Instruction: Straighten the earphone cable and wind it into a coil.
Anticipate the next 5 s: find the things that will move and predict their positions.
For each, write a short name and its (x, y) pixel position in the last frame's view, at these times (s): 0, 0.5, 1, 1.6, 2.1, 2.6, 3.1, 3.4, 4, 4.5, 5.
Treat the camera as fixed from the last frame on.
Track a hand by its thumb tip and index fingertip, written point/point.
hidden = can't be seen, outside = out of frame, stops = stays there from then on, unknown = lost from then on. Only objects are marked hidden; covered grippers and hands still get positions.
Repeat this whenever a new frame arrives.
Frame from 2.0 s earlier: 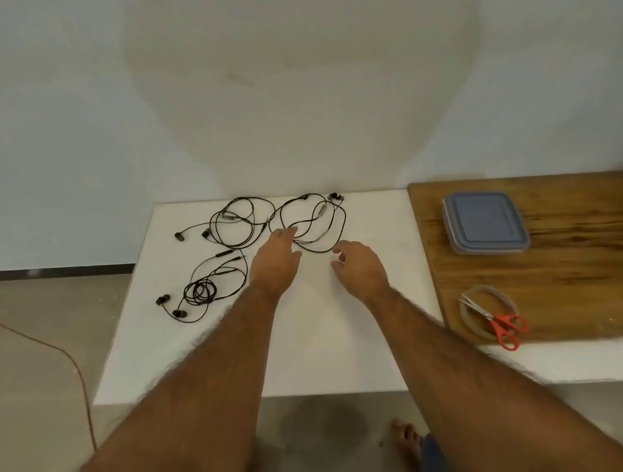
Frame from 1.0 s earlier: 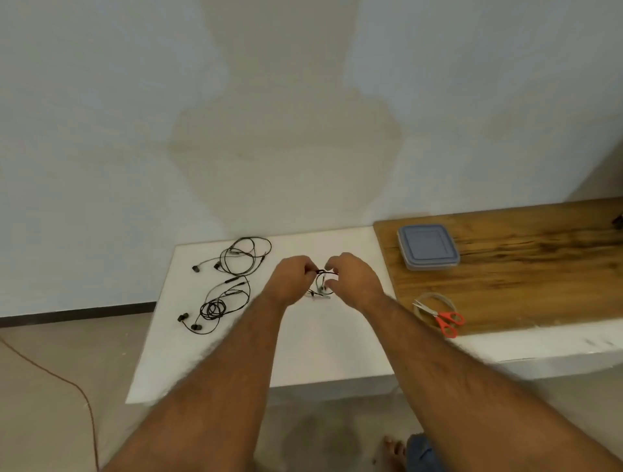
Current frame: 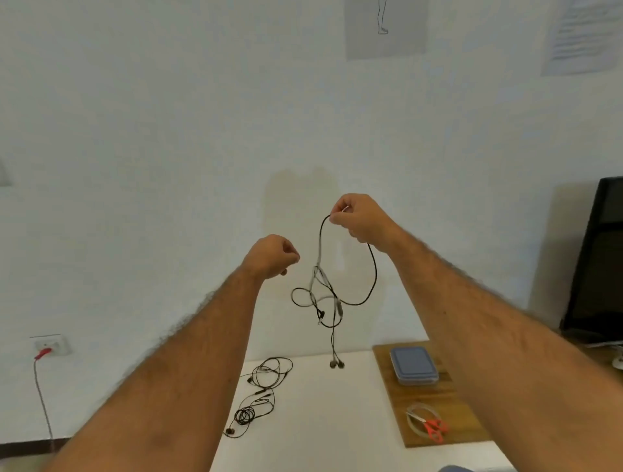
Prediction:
black wired earphones: (333, 287) (334, 283) (363, 281) (342, 294) (338, 299) (347, 297) (321, 295) (319, 297) (335, 280) (345, 250) (341, 243)
left hand: (296, 256)/(296, 259) (309, 269)/(309, 275) (280, 260)/(280, 267) (292, 214)/(299, 224) (305, 228)/(315, 239) (301, 231)/(301, 231) (299, 208)/(306, 215) (306, 209)/(317, 220) (257, 124)/(268, 123) (252, 159)/(261, 162) (285, 183)/(302, 192)
right hand: (335, 218)/(336, 218) (322, 200)/(321, 199) (325, 213)/(334, 214) (337, 216)/(337, 211) (315, 222)/(313, 220) (311, 217)/(316, 220) (307, 208)/(306, 210) (306, 212)/(303, 217) (294, 211)/(293, 217) (299, 161)/(303, 164) (302, 137)/(303, 141)

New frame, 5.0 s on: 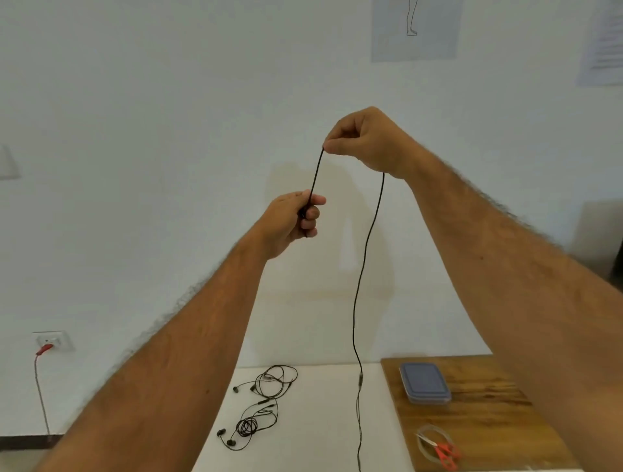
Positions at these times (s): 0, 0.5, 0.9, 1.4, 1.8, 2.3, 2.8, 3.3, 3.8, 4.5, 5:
black wired earphones: (364, 261) (373, 268) (337, 277) (376, 255) (355, 249) (326, 233) (327, 227) (341, 227) (343, 238) (334, 227) (338, 261)
left hand: (306, 193)/(323, 204) (327, 175)/(340, 187) (305, 166)/(324, 170) (322, 189)/(335, 217) (331, 181)/(343, 197) (312, 167)/(333, 172) (332, 195)/(344, 231) (346, 192)/(368, 212) (353, 203)/(369, 219) (338, 191)/(349, 197) (343, 223)/(360, 261)
right hand: (328, 146)/(328, 150) (335, 178)/(339, 185) (305, 235)/(300, 240) (331, 200)/(331, 199) (331, 200)/(330, 202) (321, 243)/(316, 248) (336, 208)/(337, 209) (343, 205)/(345, 209) (354, 201)/(350, 206) (331, 258)/(321, 263) (350, 241)/(350, 242)

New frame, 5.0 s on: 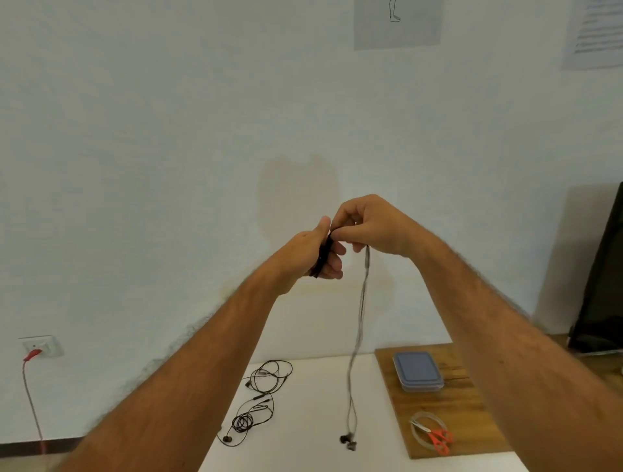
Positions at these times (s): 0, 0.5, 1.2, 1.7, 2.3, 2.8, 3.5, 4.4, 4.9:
black wired earphones: (323, 255) (332, 255) (316, 237) (313, 277) (324, 266) (313, 246) (310, 289) (315, 295) (316, 302)
left hand: (327, 216)/(345, 254) (339, 225)/(356, 242) (317, 206)/(333, 218) (329, 232)/(339, 277) (336, 229)/(333, 249) (309, 207)/(325, 225) (325, 254)/(331, 289) (328, 259)/(311, 280) (324, 267)/(317, 290)
right hand: (334, 234)/(334, 235) (337, 229)/(334, 233) (317, 277)/(309, 283) (333, 264)/(327, 261) (335, 236)/(329, 240) (320, 272)/(310, 281) (329, 275)/(323, 281) (328, 272)/(320, 267) (324, 283)/(320, 278)

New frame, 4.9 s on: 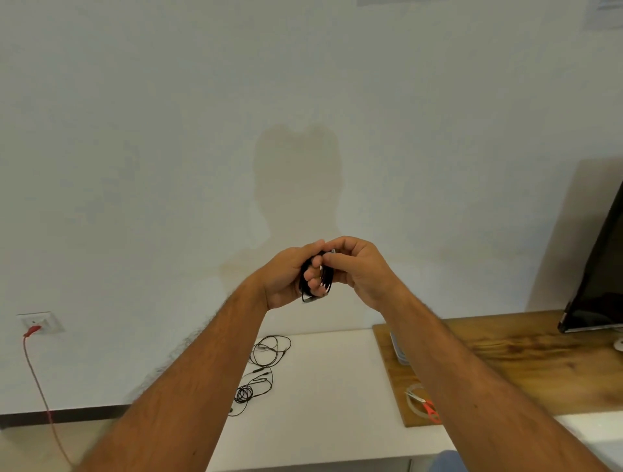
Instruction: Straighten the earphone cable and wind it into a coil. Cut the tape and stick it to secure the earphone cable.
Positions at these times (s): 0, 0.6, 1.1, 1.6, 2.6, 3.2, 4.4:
black wired earphones: (315, 277) (326, 300) (334, 354) (344, 395) (353, 405) (352, 404) (356, 399)
left hand: (324, 242)/(316, 266) (328, 269)/(328, 282) (330, 337)/(326, 340) (337, 380)/(335, 386) (345, 393)/(340, 402) (346, 389)/(338, 401) (403, 398)/(405, 390)
right hand: (323, 259)/(319, 253) (335, 286)/(333, 280) (341, 340)/(338, 334) (349, 387)/(345, 382) (355, 397)/(355, 389) (357, 392)/(358, 385) (429, 411)/(429, 399)

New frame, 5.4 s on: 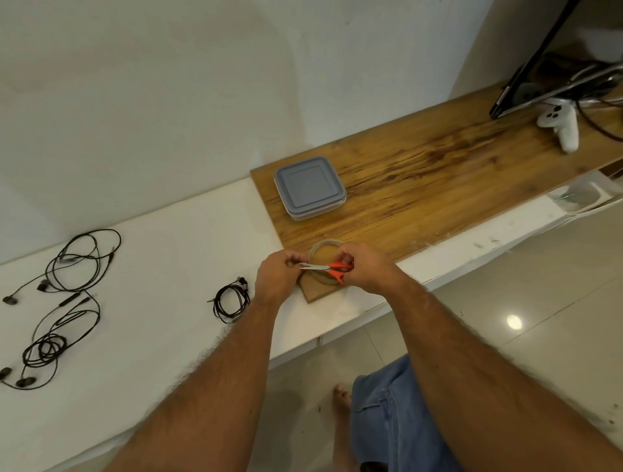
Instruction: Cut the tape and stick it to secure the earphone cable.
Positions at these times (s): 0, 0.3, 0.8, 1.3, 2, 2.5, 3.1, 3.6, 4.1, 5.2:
orange-handled scissors: (329, 269) (330, 269) (316, 263) (313, 250) (332, 238) (324, 246) (306, 239) (291, 263) (292, 262) (314, 252)
roll of clear tape: (328, 261) (327, 261) (320, 251) (319, 255) (317, 272) (336, 277) (320, 268) (316, 274) stops
left hand: (302, 264)/(309, 261) (301, 261)/(307, 261) (293, 259)/(303, 259) (297, 256)/(299, 262) (259, 265)/(264, 268) (301, 308)/(302, 304) (302, 324)/(310, 319) (292, 312)/(292, 314) (288, 308)/(297, 304) (286, 296)/(285, 292)
right hand: (333, 278)/(333, 265) (334, 278)/(334, 265) (320, 275)/(318, 260) (315, 266)/(318, 245) (326, 260)/(326, 243) (329, 256)/(325, 246) (308, 241)/(312, 238) (293, 269)/(292, 261) (297, 269)/(294, 260) (306, 266)/(305, 267)

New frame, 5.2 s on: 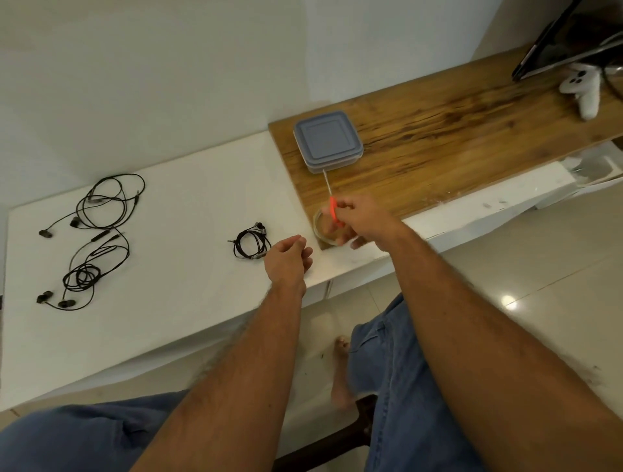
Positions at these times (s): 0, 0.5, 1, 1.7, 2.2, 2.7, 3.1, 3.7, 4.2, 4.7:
orange-handled scissors: (332, 200) (324, 274) (317, 263) (317, 255) (319, 254) (323, 248) (335, 239) (332, 232) (331, 234) (326, 233)
left hand: (302, 242)/(301, 239) (309, 245)/(306, 241) (307, 241)/(302, 238) (304, 239)/(303, 237) (303, 236)/(299, 232) (303, 230)/(297, 226) (301, 228)/(297, 225) (306, 229)/(296, 225) (309, 232)/(293, 223) (303, 235)/(306, 218)
right hand: (324, 211)/(323, 213) (316, 278)/(314, 286) (310, 262)/(306, 276) (309, 260)/(308, 267) (312, 263)/(312, 269) (317, 259)/(322, 264) (338, 247)/(346, 239) (340, 228)/(337, 226) (343, 228)/(342, 232) (342, 235)/(340, 228)

